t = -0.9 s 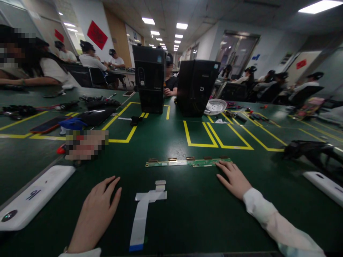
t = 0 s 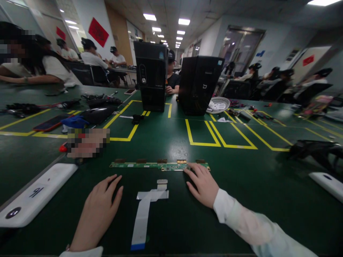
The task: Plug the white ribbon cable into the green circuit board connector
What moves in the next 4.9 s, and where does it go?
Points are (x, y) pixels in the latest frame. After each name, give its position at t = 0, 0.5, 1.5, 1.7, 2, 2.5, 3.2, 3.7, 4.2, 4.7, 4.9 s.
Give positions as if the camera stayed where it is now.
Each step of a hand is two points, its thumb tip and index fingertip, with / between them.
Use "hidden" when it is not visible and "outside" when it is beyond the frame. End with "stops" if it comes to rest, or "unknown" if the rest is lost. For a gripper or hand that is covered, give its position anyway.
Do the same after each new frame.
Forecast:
white ribbon cable: (145, 208) (145, 208) (160, 188) (160, 188) (159, 188) (158, 187) (158, 187) (157, 187) (161, 187) (160, 185) (176, 184)
left hand: (122, 188)/(119, 177) (127, 190)/(127, 177) (190, 201)/(180, 181) (188, 200)/(179, 180) (187, 199)/(178, 181) (184, 197)/(180, 181) (182, 193)/(181, 180) (180, 193)/(181, 180) (180, 192)/(181, 180) (181, 191)/(182, 179) (176, 195)/(177, 177)

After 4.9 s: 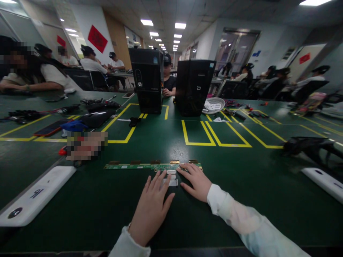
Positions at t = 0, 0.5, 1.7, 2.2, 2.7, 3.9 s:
long green circuit board: (153, 166) (153, 165) hidden (263, 159) (265, 155) (266, 161)
white ribbon cable: (171, 183) (158, 195) hidden (254, 166) (255, 161) (193, 164)
left hand: (170, 193)/(171, 176) (111, 198)/(111, 183) (118, 189)/(116, 177) stops

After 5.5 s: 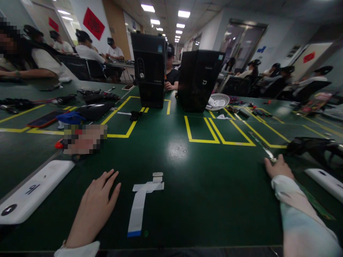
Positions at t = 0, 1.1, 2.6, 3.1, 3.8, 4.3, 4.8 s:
long green circuit board: (272, 157) hidden (156, 165) (157, 162) (156, 163) (158, 162) (160, 162)
white ribbon cable: (140, 200) (140, 200) (140, 200) (140, 200) (140, 200) (140, 200) (162, 185)
left hand: (119, 186)/(116, 173) (119, 186)/(116, 173) (120, 185)/(116, 173) (119, 185)/(116, 172) (120, 185)/(116, 173) (131, 190)/(131, 173) (163, 201)/(168, 182)

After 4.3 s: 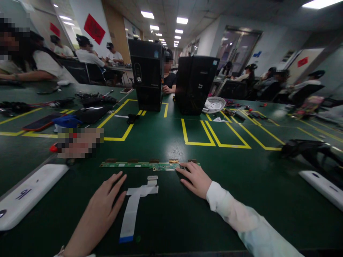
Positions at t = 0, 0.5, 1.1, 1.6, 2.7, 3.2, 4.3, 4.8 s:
white ribbon cable: (133, 205) (157, 188) (153, 184) (152, 184) (162, 189) (158, 195) stops
left hand: (125, 193)/(126, 176) (157, 204)/(163, 185) (177, 203)/(175, 179) (177, 205)/(176, 179) (175, 201)/(175, 178) (172, 195)/(176, 178) (108, 187)/(108, 174) (108, 187)/(108, 175)
right hand: (181, 179)/(176, 169) (182, 180)/(176, 169) (182, 180)/(176, 169) (182, 180)/(176, 169) (182, 180)/(176, 169) (182, 180)/(175, 169) (173, 190)/(165, 177) (172, 190)/(166, 176)

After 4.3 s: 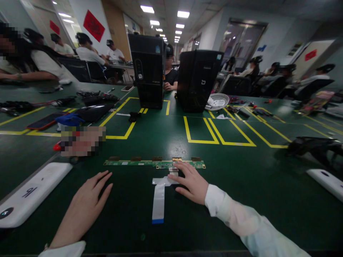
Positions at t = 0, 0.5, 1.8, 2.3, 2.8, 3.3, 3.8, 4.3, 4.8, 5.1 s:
long green circuit board: (154, 163) (154, 165) (270, 171) (273, 157) stops
white ribbon cable: (160, 193) (160, 192) (252, 173) (254, 156) (255, 160) (231, 155) (165, 173) (134, 209) stops
right hand: (176, 189)/(169, 176) (176, 189)/(169, 174) (269, 187)/(269, 181) (267, 164)/(271, 164) (266, 166)/(268, 165) (236, 157)/(236, 152) (177, 172)/(170, 163) (148, 209)/(138, 194) (151, 204)/(139, 190) (182, 166)/(177, 155)

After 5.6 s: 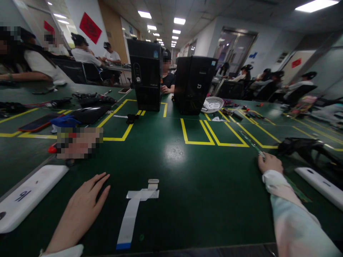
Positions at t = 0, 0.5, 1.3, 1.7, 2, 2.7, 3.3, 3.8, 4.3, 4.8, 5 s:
long green circuit board: (262, 153) (256, 159) (246, 169) (225, 165) (200, 160) (159, 160) (160, 159) (160, 159) (160, 156) stops
white ribbon cable: (133, 209) (133, 209) (133, 209) (133, 209) (133, 209) (133, 209) (133, 209) (140, 208) (166, 193) stops
left hand: (109, 188)/(108, 175) (109, 188)/(108, 175) (109, 188)/(108, 175) (109, 188)/(108, 175) (109, 189)/(108, 175) (109, 188)/(109, 175) (110, 189)/(109, 175) (156, 207)/(167, 192) (182, 189)/(184, 178) (180, 191)/(181, 174) (181, 190)/(180, 172)
right hand: (259, 155)/(261, 153) (251, 163)/(253, 159) (283, 185)/(290, 184) (263, 175)/(263, 169) (234, 165)/(234, 159) (193, 172)/(191, 163) (185, 169)/(180, 165) stops

